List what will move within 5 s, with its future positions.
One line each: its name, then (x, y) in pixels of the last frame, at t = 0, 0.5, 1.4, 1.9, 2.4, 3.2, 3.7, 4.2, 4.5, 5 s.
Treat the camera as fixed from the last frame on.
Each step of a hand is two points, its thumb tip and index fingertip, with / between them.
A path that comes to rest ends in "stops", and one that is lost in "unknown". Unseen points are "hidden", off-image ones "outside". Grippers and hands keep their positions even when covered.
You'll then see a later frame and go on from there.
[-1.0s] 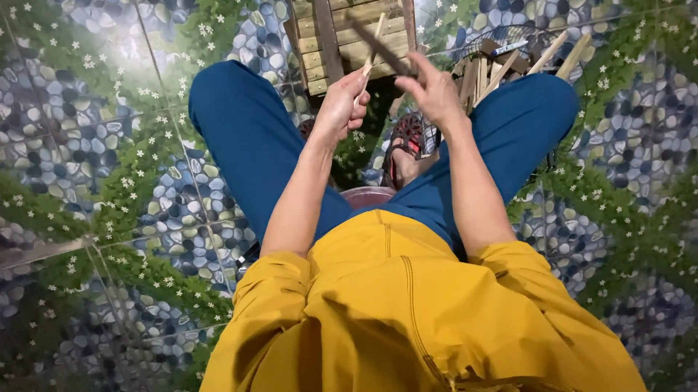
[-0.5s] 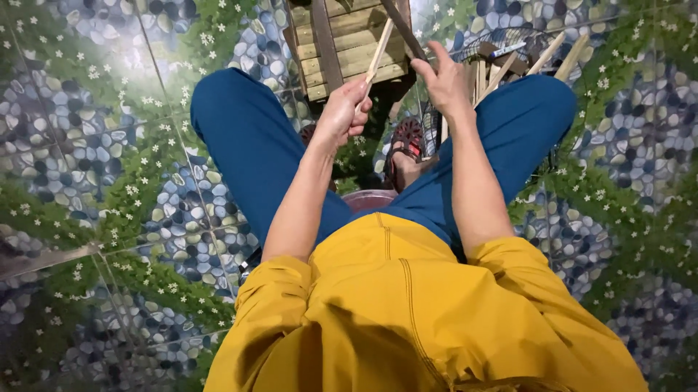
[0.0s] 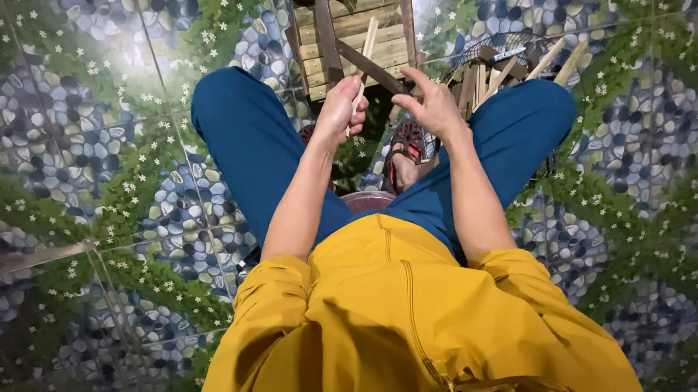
dark-bladed knife: (381, 76) (385, 66) (385, 69) (389, 71) (408, 43) (401, 55) (383, 71) (377, 81) (385, 71) (387, 72)
right hand: (394, 96)/(402, 66) (393, 86)/(405, 60) (396, 89)/(407, 64) (399, 85)/(408, 67) (412, 65)/(428, 47) (403, 76)/(414, 57) (397, 87)/(404, 68) (393, 100)/(402, 73) (396, 91)/(404, 66) (396, 90)/(406, 66)

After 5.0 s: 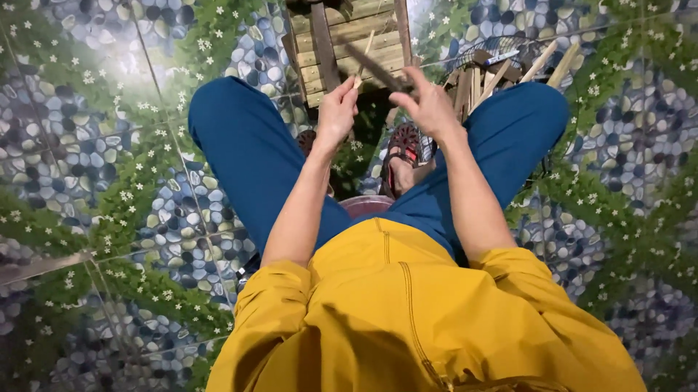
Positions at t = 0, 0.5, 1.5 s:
dark-bladed knife: (383, 76) (392, 63) (408, 52)
right hand: (392, 94)/(402, 70) (397, 83)/(408, 65) (411, 69)/(424, 56)

